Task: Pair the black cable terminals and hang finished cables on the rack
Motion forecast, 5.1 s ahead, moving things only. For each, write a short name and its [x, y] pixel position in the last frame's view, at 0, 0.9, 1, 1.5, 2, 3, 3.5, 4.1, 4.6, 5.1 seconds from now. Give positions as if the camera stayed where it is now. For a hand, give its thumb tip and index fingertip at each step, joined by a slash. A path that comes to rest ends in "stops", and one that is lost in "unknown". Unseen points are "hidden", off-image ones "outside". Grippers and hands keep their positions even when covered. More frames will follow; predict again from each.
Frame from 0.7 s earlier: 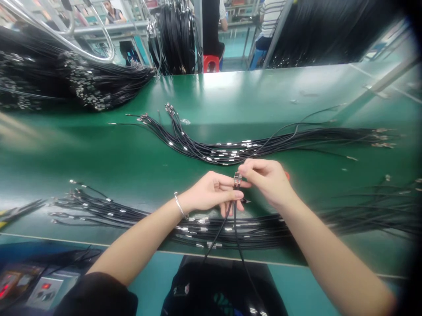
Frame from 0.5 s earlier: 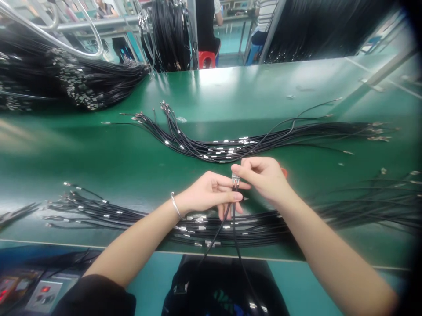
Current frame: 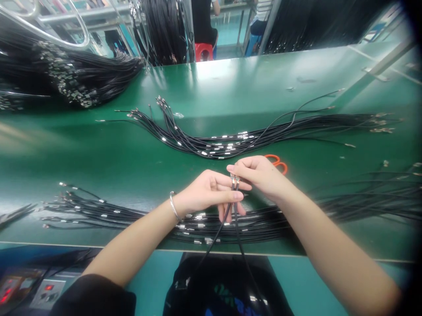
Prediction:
black cable with metal terminals: [236, 224] [237, 225] [237, 225] [234, 220] [233, 220] [227, 206] [225, 214] hidden hidden hidden
black cable with metal terminals: hidden hidden hidden hidden hidden hidden hidden hidden [264, 141] [205, 162]
left hand: [246, 197]/[255, 187] [247, 199]/[255, 189] [247, 198]/[255, 188] [241, 188]/[241, 189] [239, 186]/[247, 174] [215, 155]/[220, 142] [46, 172]/[56, 180] [96, 158]/[114, 171] [195, 136]/[217, 158] [209, 154]/[215, 161]
right hand: [225, 167]/[248, 180] [224, 170]/[248, 181] [224, 168]/[248, 180] [230, 167]/[236, 173] [232, 165]/[240, 173] [229, 185]/[217, 202] unknown

